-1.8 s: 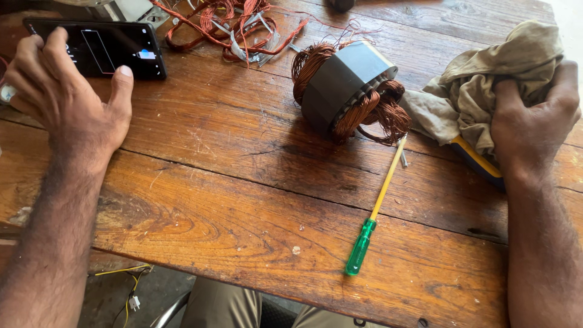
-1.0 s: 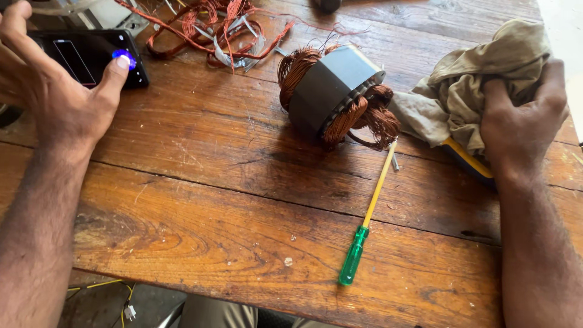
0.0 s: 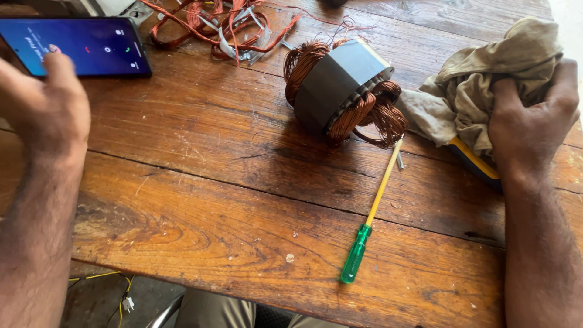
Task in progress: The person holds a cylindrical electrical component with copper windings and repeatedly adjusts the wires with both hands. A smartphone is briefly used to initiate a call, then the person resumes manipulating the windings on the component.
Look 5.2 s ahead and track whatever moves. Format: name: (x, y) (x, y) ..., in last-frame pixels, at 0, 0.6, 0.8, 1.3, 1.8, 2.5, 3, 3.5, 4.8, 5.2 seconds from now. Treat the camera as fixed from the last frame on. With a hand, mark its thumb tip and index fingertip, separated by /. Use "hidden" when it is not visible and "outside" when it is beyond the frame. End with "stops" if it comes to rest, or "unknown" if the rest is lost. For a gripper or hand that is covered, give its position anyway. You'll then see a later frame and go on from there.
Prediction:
motor stator with copper windings: (343, 88) (343, 88) (343, 88) (343, 88) (343, 88) (334, 86) (321, 90) (320, 93) (330, 88) (331, 88)
left hand: (39, 44)/outside (66, 57)/(67, 30) (73, 69)/(71, 29) (96, 74)/(87, 33) (130, 75)/(121, 38) (307, 59)/(318, 27) (286, 66)/(289, 20) (292, 69)/(298, 23) (297, 68)/(305, 48) (298, 62)/(303, 50)
right hand: (508, 85)/(521, 75) (510, 90)/(519, 80) (506, 90)/(519, 74) (507, 89)/(519, 74) (508, 91)/(519, 81) (486, 110)/(565, 104) (360, 143)/(374, 151) (358, 149)/(373, 151) (360, 147)/(375, 155) (361, 148)/(384, 150)

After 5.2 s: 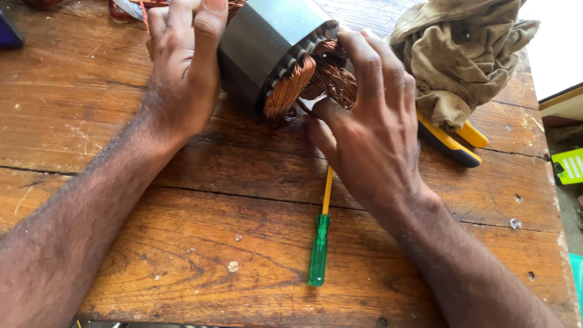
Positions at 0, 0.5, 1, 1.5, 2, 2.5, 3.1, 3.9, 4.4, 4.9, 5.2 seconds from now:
motor stator with copper windings: (276, 55) (280, 50) (290, 54) (283, 56) (285, 57) (266, 52) (250, 63) (246, 62) (258, 51) (263, 51) (263, 49)
left hand: (212, 15)/(229, 4) (213, 12)/(229, 12) (222, 19)/(228, 58) (222, 9)/(236, 38) (228, 28)/(234, 20) (202, 8)/(219, 25) (179, 26)/(192, 49) (179, 21)/(185, 56) (192, 33)/(201, 15) (204, 23)/(220, 1) (206, 17)/(228, 35)
right hand: (312, 124)/(337, 124) (301, 108)/(325, 84) (316, 114)/(329, 87) (310, 113)/(326, 110) (329, 128)/(319, 113) (332, 109)/(321, 84) (306, 143)/(315, 134) (300, 138)/(322, 148) (310, 137)/(324, 143) (308, 134)/(317, 133) (305, 130)/(318, 133)

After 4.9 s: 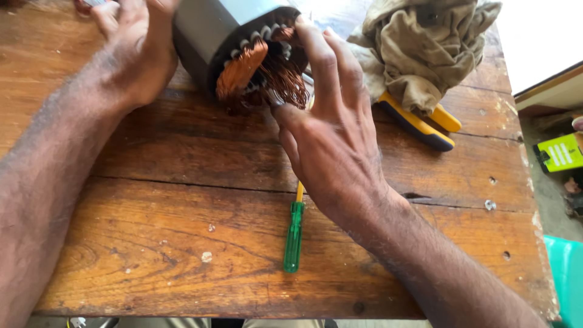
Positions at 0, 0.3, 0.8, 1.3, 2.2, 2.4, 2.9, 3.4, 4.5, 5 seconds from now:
motor stator with copper windings: (240, 44) (240, 39) (244, 41) (249, 41) (246, 46) (246, 43) (254, 40) (255, 42) (248, 46) (237, 54)
left hand: (170, 12)/outside (167, 4)/(199, 26) (169, 7)/(215, 50) (186, 7)/(219, 32) (178, 8)/(207, 51) (180, 9)/(217, 41) (186, 8)/(219, 43) (188, 9)/(228, 35) (176, 11)/(216, 48) (143, 1)/(201, 36)
right hand: (282, 123)/(291, 122) (279, 119)/(293, 121) (282, 113)/(298, 117) (292, 112)/(299, 98) (280, 97)/(287, 88) (281, 95)/(292, 91) (281, 94)/(294, 90) (289, 102)/(307, 95) (286, 94)/(301, 90) (297, 81)/(302, 88)

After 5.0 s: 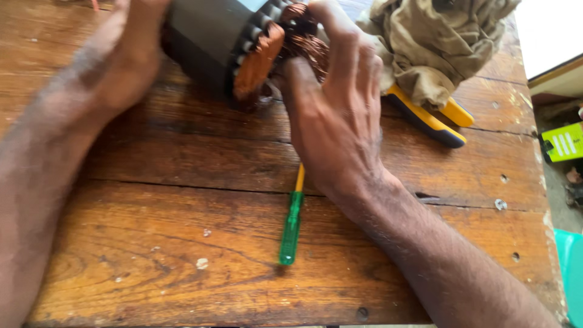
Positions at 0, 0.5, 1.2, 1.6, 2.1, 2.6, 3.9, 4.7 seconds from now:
motor stator with copper windings: (232, 41) (225, 34) (238, 33) (239, 33) (241, 30) (243, 30) (223, 24) (238, 28)
left hand: outside/(193, 21) outside outside/(204, 11) outside/(200, 34) outside outside unknown
right hand: (298, 72)/(303, 79) (289, 93)/(299, 85) (284, 112)/(294, 102) (313, 125)/(300, 112) (298, 115)/(305, 105) (293, 97)/(300, 96) (277, 80)/(298, 23) (283, 98)/(292, 85)

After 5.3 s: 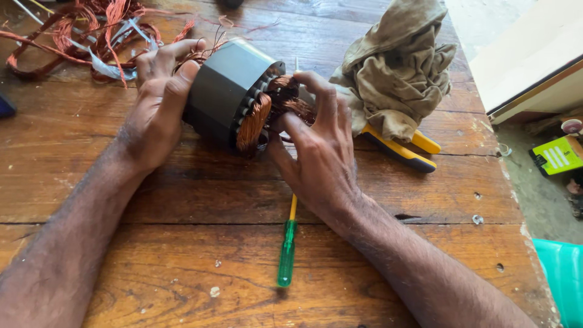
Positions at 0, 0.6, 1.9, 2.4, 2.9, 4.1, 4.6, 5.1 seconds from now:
left hand: (191, 73)/(220, 78) (187, 67)/(201, 38) (186, 69)/(212, 53) (187, 70)/(215, 84) (181, 77)/(213, 73) (183, 77)/(210, 68) (183, 75)/(209, 69) (188, 76)/(218, 80)
right hand: (279, 145)/(283, 129) (276, 143)/(278, 117) (273, 132)/(280, 124) (288, 143)/(293, 135) (284, 141)/(297, 133) (288, 151)/(281, 135) (282, 161)/(275, 121) (291, 162)/(297, 138)

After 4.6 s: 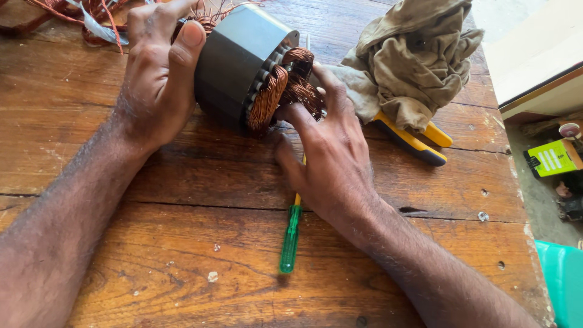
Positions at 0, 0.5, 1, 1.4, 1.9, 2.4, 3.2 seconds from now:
left hand: (188, 40)/(214, 39) (194, 42)/(223, 52) (188, 38)/(208, 27) (181, 36)/(213, 21) (204, 54)/(190, 15) (208, 40)/(207, 24) (193, 39)/(179, 13)
right hand: (287, 144)/(283, 100) (295, 146)/(303, 121) (297, 148)/(304, 96) (295, 141)/(304, 113) (293, 123)/(315, 38) (283, 94)/(285, 34) (299, 108)/(314, 48)

